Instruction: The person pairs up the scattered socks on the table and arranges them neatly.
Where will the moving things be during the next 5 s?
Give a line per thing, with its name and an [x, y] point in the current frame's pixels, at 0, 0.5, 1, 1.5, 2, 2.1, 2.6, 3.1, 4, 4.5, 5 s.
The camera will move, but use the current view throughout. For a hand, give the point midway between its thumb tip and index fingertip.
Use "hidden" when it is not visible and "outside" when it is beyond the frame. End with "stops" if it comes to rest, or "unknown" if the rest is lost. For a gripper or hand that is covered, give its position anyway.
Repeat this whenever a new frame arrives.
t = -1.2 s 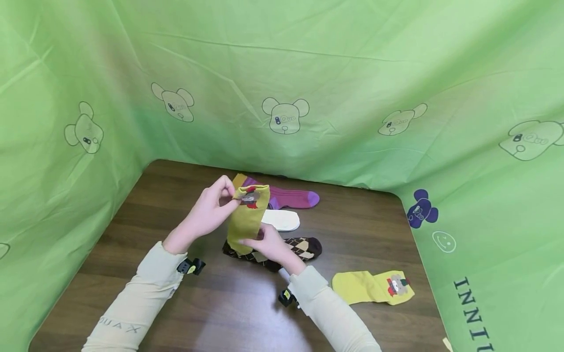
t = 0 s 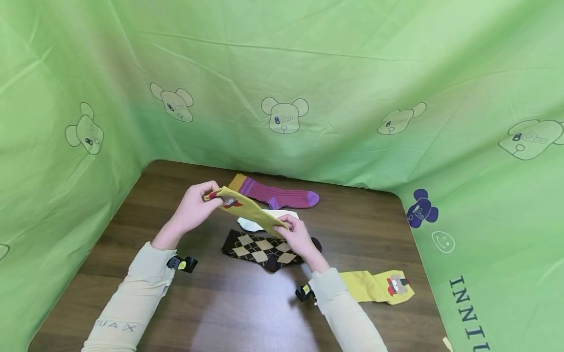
yellow sock with bear motif: [252, 211] [253, 214] [256, 222] [257, 234] [260, 252] [260, 256] [259, 273] [261, 269] [260, 282] [254, 277] [254, 277]
left hand: [223, 201] [224, 203] [220, 218] [218, 230] [226, 251] [226, 256] [231, 269] [230, 266] [228, 275] [228, 258] [257, 229]
right hand: [279, 227] [292, 222] [299, 224] [307, 237] [313, 258] [314, 262] [304, 280] [310, 280] [307, 285] [318, 273] [334, 246]

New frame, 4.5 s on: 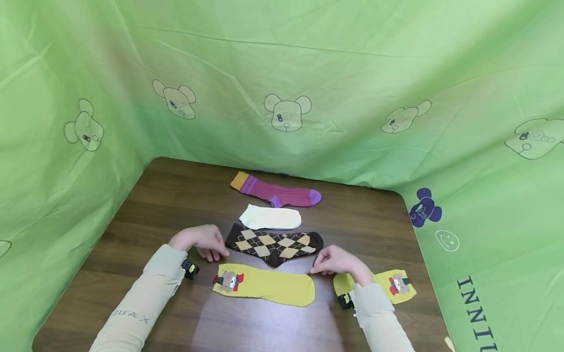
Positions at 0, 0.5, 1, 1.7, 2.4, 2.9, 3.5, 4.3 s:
yellow sock with bear motif: [382, 282] [382, 282] [382, 282] [382, 282] [374, 287] [369, 287] [362, 276] [358, 255]
left hand: [230, 257] [259, 228] [285, 225] [343, 289] [355, 314] [349, 310] [338, 291] [336, 276]
right hand: [320, 272] [336, 246] [355, 234] [394, 247] [407, 272] unknown

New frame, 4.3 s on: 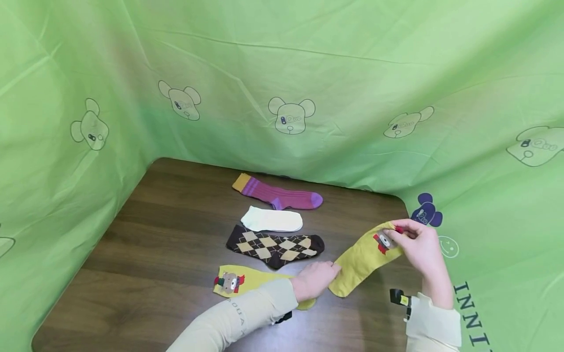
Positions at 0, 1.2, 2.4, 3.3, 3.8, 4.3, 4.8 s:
yellow sock with bear motif: [363, 258] [349, 250] [342, 246] [328, 238] [315, 233] [302, 228] [289, 230]
left hand: [336, 280] [356, 242] [348, 236] [326, 222] [300, 212] [275, 212] [258, 219]
right hand: [395, 230] [369, 229] [337, 252] [334, 251] [339, 249] [336, 241] [334, 238]

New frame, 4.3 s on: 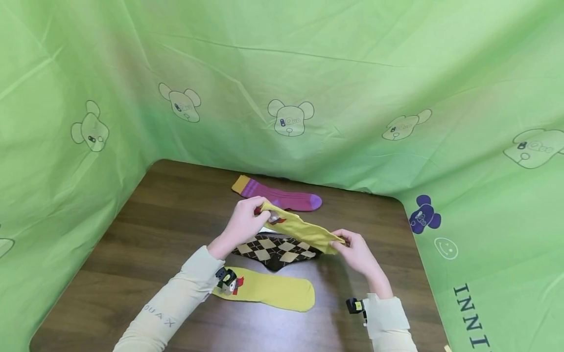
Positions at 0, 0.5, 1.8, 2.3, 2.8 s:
yellow sock with bear motif: [301, 230] [288, 231] [268, 277] [264, 290] hidden
left hand: [274, 214] [258, 221] [232, 268] [228, 283] unknown
right hand: [335, 242] [333, 240] [319, 280] [312, 294] unknown

